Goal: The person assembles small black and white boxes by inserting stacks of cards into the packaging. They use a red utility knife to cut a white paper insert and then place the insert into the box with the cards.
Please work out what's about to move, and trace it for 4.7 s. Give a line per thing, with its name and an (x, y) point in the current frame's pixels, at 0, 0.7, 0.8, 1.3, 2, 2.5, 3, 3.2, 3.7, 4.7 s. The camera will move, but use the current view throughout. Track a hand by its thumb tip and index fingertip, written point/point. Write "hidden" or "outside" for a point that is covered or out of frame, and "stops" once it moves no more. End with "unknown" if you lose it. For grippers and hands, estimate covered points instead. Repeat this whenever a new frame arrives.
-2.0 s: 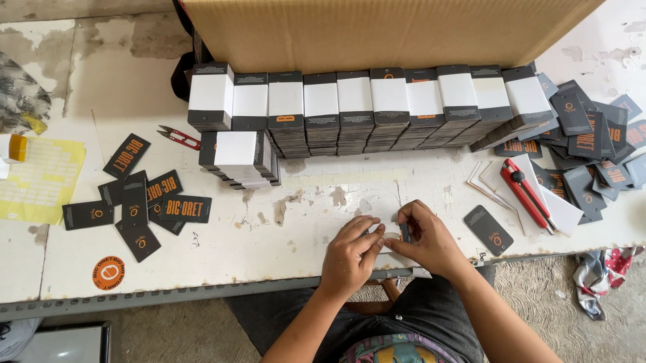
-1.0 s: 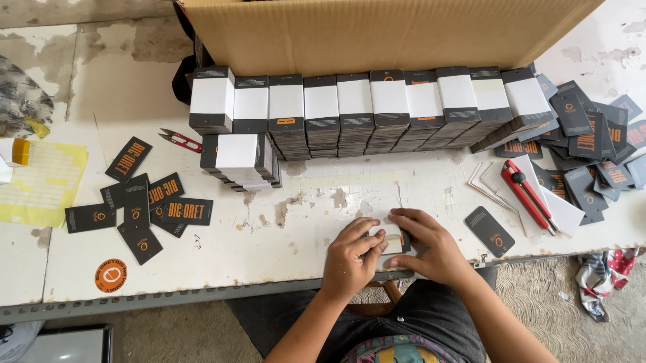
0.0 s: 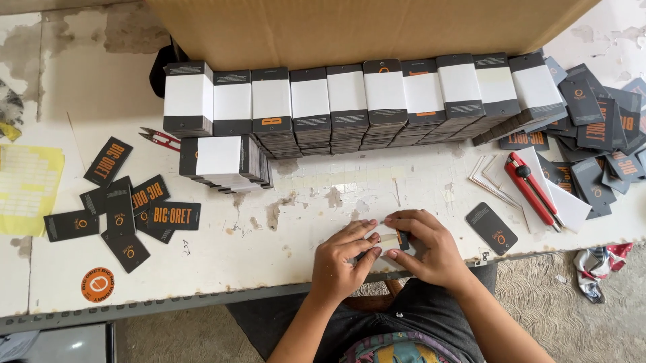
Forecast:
stack of black cards with white paper band: (386, 241) (384, 245) (384, 244) (384, 242) (384, 238) (387, 243) (388, 248) (387, 251) (390, 245) (325, 230)
left hand: (379, 249)/(379, 237) (397, 258)/(376, 247) (382, 252)/(376, 248) (382, 247)/(374, 249) (386, 250)/(374, 247) (384, 253)/(387, 238) (394, 266)/(374, 242) (395, 267)/(377, 245) (398, 270)/(386, 235) (320, 245)/(314, 215)
right hand: (386, 256)/(387, 223) (387, 241)/(384, 221) (386, 240)/(383, 221) (384, 238)/(384, 223) (386, 233)/(383, 222) (396, 217)/(389, 214) (401, 231)/(392, 222) (416, 218)/(400, 211) (407, 239)/(407, 216) (410, 192)/(407, 192)

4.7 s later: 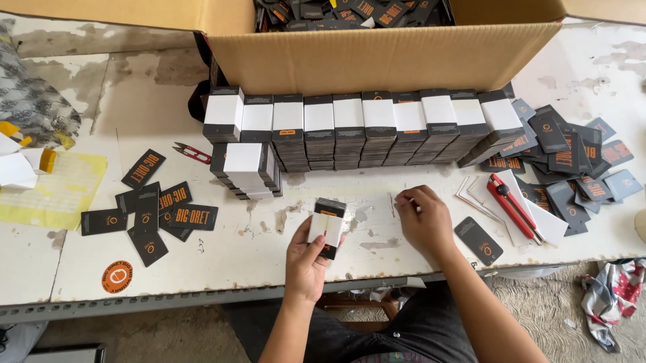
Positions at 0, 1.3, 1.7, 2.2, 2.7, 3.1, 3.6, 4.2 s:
stack of black cards with white paper band: (326, 228) (312, 232) (311, 230) (311, 230) (312, 230) stops
single black card with orange logo: (478, 241) (478, 241) (478, 241) (478, 241) (478, 241) (441, 230) (440, 232) (457, 235)
left hand: (321, 239)/(317, 216) (301, 231)/(319, 215) stops
right hand: (401, 200)/(399, 202) (440, 209)/(439, 208) (442, 209)/(440, 210) (441, 209)/(439, 208) (444, 207)/(440, 207) (452, 213)/(441, 211) (442, 210)/(444, 210) (441, 208)/(439, 205)

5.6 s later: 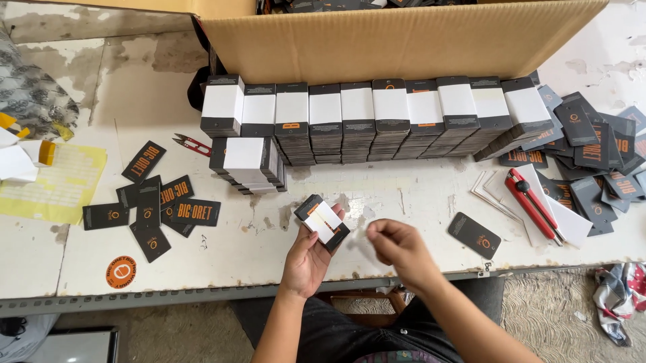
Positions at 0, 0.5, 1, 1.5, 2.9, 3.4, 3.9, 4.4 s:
stack of black cards with white paper band: (323, 222) (320, 222) (319, 222) (323, 222) (326, 230) (336, 241) (319, 254) (347, 241)
left hand: (317, 233)/(321, 205) (331, 240)/(320, 206) (333, 234)/(321, 208) (333, 236)/(332, 208) (322, 242)/(320, 212) (356, 250)/(334, 218) (332, 239)/(333, 228) (361, 251)/(343, 233)
right hand: (371, 236)/(367, 237) (340, 231)/(339, 235) (338, 231)/(336, 228) (335, 233)/(336, 220) (375, 228)/(369, 222) (374, 232)/(366, 222) (317, 255)/(301, 224) (365, 260)/(366, 222)

